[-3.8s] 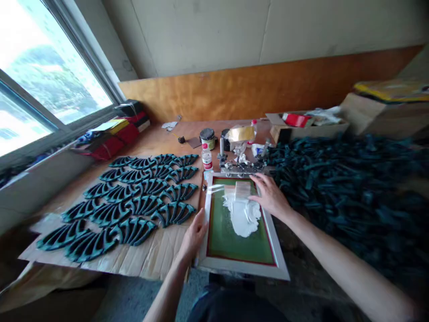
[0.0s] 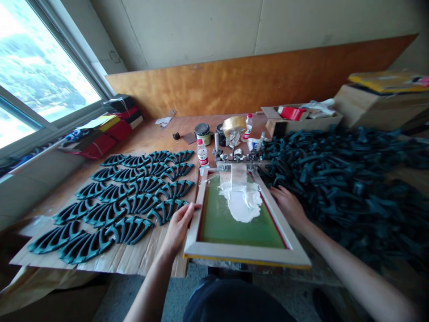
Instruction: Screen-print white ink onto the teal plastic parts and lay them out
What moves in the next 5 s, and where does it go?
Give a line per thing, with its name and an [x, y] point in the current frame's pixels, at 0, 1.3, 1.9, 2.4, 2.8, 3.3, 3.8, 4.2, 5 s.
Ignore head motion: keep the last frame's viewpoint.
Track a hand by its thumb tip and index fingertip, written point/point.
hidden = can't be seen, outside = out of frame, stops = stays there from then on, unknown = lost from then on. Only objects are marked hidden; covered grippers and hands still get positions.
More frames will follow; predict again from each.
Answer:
screen printing frame with green mesh: [240, 216] [238, 220] [245, 152] [245, 152] [245, 152] [245, 191] [236, 216] [236, 217] [250, 158]
ink-covered squeegee: [239, 174] [240, 182] hidden hidden hidden [240, 163] [237, 198] [239, 212] hidden
teal plastic handle: hidden hidden [239, 207] [154, 240] [157, 241] [161, 242] [166, 244] stops
teal plastic handle: hidden hidden hidden hidden [253, 203] hidden hidden hidden [156, 246]
left hand: [194, 205]/[200, 204] [200, 213]/[199, 205] [222, 202]/[228, 209] [166, 239]/[167, 248] unknown
right hand: [268, 195]/[265, 193] [243, 178]/[241, 163] [245, 211]/[248, 215] [288, 185]/[287, 184] [263, 205]/[254, 200] [263, 207]/[254, 203] [246, 205]/[243, 208] [252, 216]/[246, 219] [256, 202]/[262, 202]

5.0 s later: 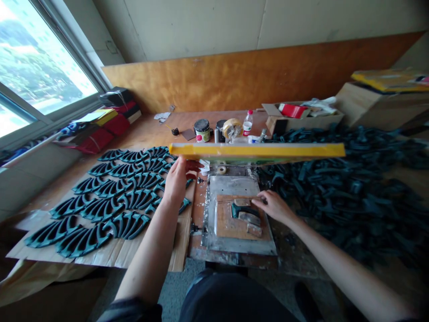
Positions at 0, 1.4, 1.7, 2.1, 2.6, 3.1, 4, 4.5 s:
screen printing frame with green mesh: [249, 155] [257, 147] [257, 147] [245, 197] [234, 212] [234, 214] [252, 147] [252, 147]
ink-covered squeegee: hidden hidden hidden [239, 163] [233, 202] [241, 224] hidden hidden
teal plastic handle: hidden [254, 206] [237, 211] hidden hidden hidden [237, 202] [136, 250]
right hand: [255, 199]/[260, 199] [256, 207]/[253, 202] [242, 212]/[234, 209] unknown

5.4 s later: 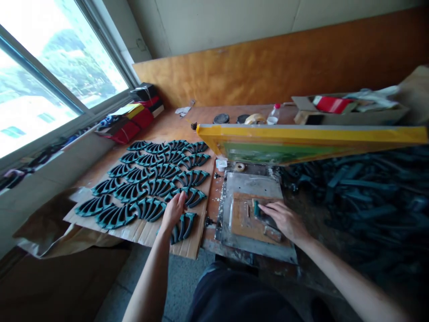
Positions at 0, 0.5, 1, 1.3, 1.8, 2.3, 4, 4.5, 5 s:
screen printing frame with green mesh: [285, 145] [264, 199] [249, 213] [249, 214] [252, 217] [280, 146] [256, 148] stops
ink-covered squeegee: hidden [265, 162] [256, 198] [262, 209] [257, 181] hidden hidden hidden hidden
teal plastic handle: [261, 212] hidden hidden hidden hidden [259, 209] [161, 232] [158, 226] [162, 229]
left hand: [183, 193]/[187, 198] [206, 178]/[217, 183] [217, 211]/[214, 201] [217, 211]/[215, 201] [216, 205]/[212, 195] [206, 151]/[217, 155] [191, 236]/[180, 228] [185, 232]/[179, 222] [173, 292]/[167, 286]
right hand: [274, 213]/[261, 206] [288, 203]/[280, 199] [263, 204]/[259, 206] [266, 215]/[262, 220] [257, 185]/[251, 170] [268, 210]/[274, 212] [270, 217]/[257, 209] unknown

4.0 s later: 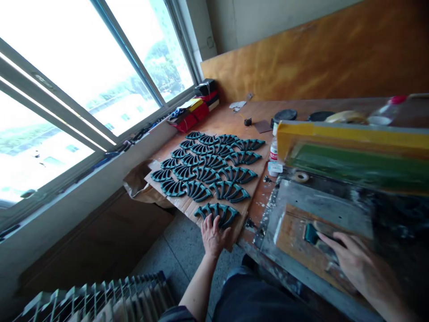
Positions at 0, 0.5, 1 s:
left hand: [228, 228]/[219, 217] [222, 222]/[218, 211] [203, 266]/[200, 259]

